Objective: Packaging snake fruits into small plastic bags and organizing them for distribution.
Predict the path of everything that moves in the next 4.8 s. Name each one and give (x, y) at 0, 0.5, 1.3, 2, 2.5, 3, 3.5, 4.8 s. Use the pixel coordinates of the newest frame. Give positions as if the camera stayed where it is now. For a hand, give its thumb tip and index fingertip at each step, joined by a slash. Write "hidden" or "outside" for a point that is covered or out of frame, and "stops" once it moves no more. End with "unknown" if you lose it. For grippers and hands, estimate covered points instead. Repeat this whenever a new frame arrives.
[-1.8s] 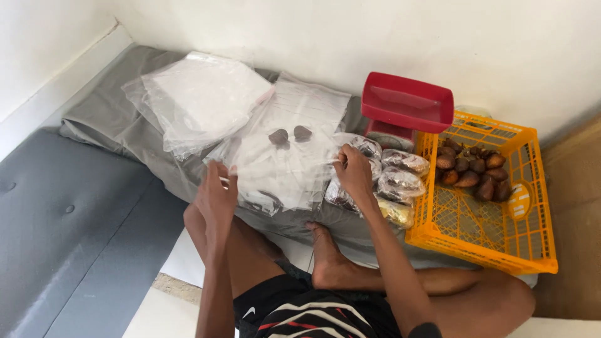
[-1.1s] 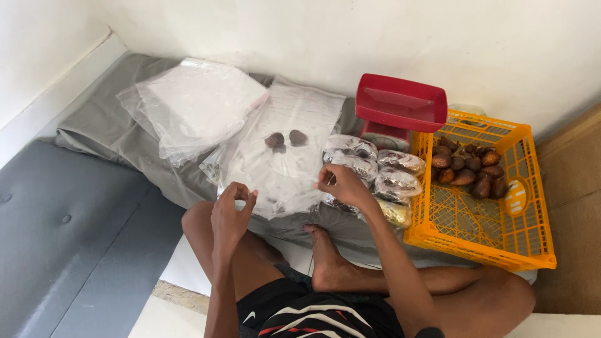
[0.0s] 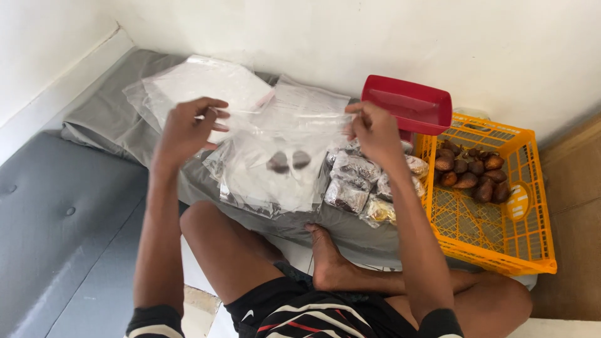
clear plastic bag with two snake fruits: (285, 150) (282, 159) (282, 173) (288, 187) (288, 190) (290, 189) (292, 189) (287, 195)
left hand: (213, 114)/(229, 106) (214, 81)/(217, 94) (234, 201)/(236, 203) (270, 188)/(272, 161) (278, 172)/(277, 156) (268, 153)/(271, 138) (275, 144)/(278, 131) (270, 157)/(273, 141)
right hand: (355, 122)/(343, 112) (353, 91)/(346, 98) (334, 194)/(343, 198) (302, 184)/(302, 160) (304, 180)/(309, 170) (310, 161)/(307, 155) (306, 139)/(296, 129) (300, 148)/(296, 141)

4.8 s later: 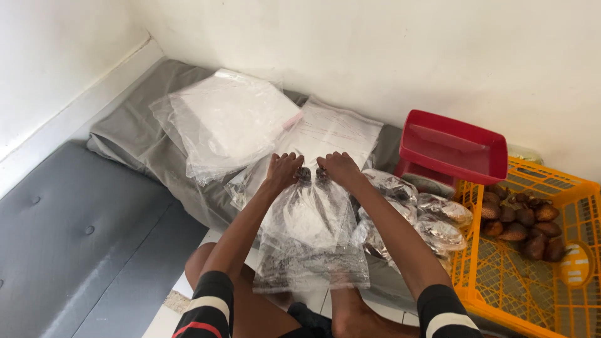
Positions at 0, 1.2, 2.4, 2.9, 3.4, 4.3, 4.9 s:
left hand: (295, 180)/(299, 164) (299, 176)/(304, 169) (292, 192)/(305, 172) (295, 185)/(303, 173) (295, 188)/(301, 179) (292, 198)/(300, 186) (292, 197)/(299, 185)
right hand: (328, 174)/(324, 166) (323, 184)/(320, 167) (329, 188)/(320, 174) (323, 188)/(317, 175) (324, 195)/(319, 179) (324, 196)/(323, 189) (326, 196)/(324, 184)

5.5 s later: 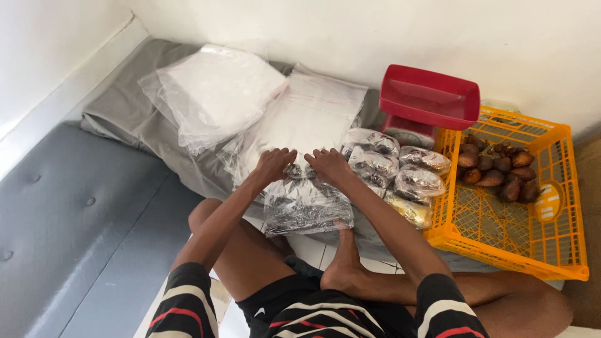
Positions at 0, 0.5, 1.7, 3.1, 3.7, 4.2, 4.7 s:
clear plastic bag with two snake fruits: (305, 194) (306, 197) (304, 194) (297, 177) (299, 178) (303, 182) (303, 184)
left hand: (285, 177)/(291, 160) (283, 178)/(296, 157) (291, 184)/(287, 173) (261, 162)/(267, 153) (292, 166)/(297, 153) (289, 175)/(293, 163) (287, 183)/(294, 166)
right hand: (317, 170)/(310, 160) (320, 170)/(312, 162) (320, 184)/(311, 159) (322, 174)/(317, 154) (324, 171)/(314, 150) (323, 169)/(319, 164) (321, 181)/(318, 167)

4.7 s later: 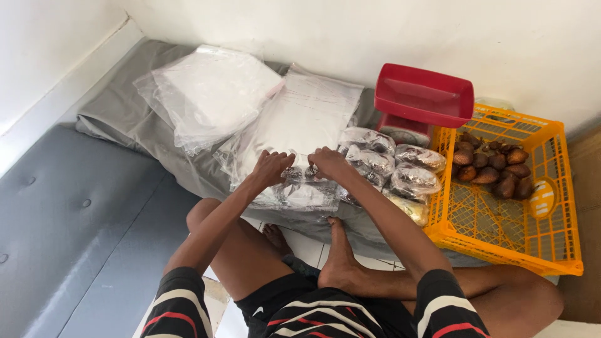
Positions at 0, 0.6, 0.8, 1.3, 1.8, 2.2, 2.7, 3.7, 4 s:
clear plastic bag with two snake fruits: (299, 182) (298, 185) (299, 186) (300, 187) (302, 188) (302, 187) (297, 182) (320, 203) (325, 196)
left hand: (283, 181)/(290, 165) (289, 181)/(294, 166) (290, 184)/(295, 171) (289, 190)/(295, 174) (289, 196)/(290, 180) (287, 194)/(288, 181) (284, 192)/(288, 172) (294, 208)/(305, 188) (300, 183)/(309, 173)
right hand: (317, 179)/(313, 165) (319, 188)/(311, 168) (319, 188)/(308, 164) (319, 185)/(313, 170) (319, 190)/(315, 175) (320, 190)/(314, 172) (313, 193)/(312, 171) (331, 222)/(327, 196) (334, 219)/(335, 192)

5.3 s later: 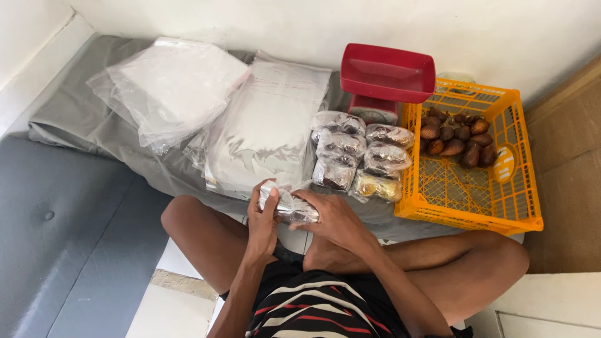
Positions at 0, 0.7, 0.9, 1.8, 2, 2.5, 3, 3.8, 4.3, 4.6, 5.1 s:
clear plastic bag with two snake fruits: (289, 205) (302, 202) (298, 203) (321, 204) (328, 206) (360, 195) (379, 180) (384, 175) stops
left hand: (274, 188)/(274, 179) (266, 196)/(286, 187) (270, 200)/(286, 185) (322, 212)/(314, 193) (321, 213)/(310, 197) (350, 198)/(336, 184) (374, 174)/(356, 163) (378, 170)/(358, 159) (369, 175)/(367, 163) (363, 183)/(372, 168) (334, 188)/(339, 177)
right hand: (293, 228)/(294, 194) (325, 207)/(323, 190) (308, 221)/(330, 183) (330, 199)/(343, 196) (334, 203)/(352, 201) (372, 191)/(381, 201) (391, 178)/(393, 191) (384, 187)/(392, 185) (373, 197)/(370, 170) (369, 195)/(376, 169) (373, 195)/(375, 170)

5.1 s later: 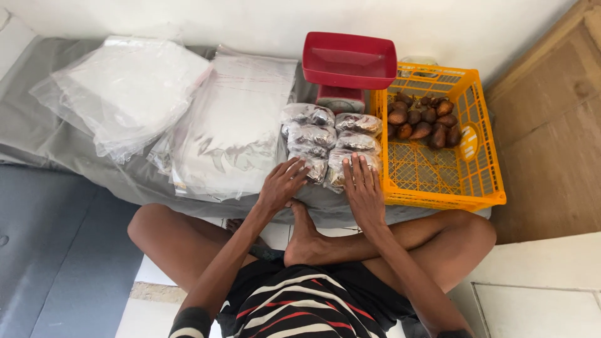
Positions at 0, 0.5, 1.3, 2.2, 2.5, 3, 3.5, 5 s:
brown snake fruit: (421, 131) (421, 131) (421, 131) (421, 131) (418, 131) (414, 132) (410, 134) (344, 55)
left hand: (307, 181)/(310, 170) (308, 183)/(312, 171) (329, 189)/(334, 172) (347, 179)/(356, 159) (341, 178)/(348, 158) (338, 176)/(347, 157) (339, 175)/(348, 157) (341, 75)/(330, 46)
right hand: (346, 185)/(344, 160) (339, 192)/(342, 166) (355, 188)/(364, 169) (410, 138)/(422, 122) (414, 142)/(412, 122) (404, 143)/(407, 123) (397, 142)/(409, 127) (412, 111)/(393, 103)

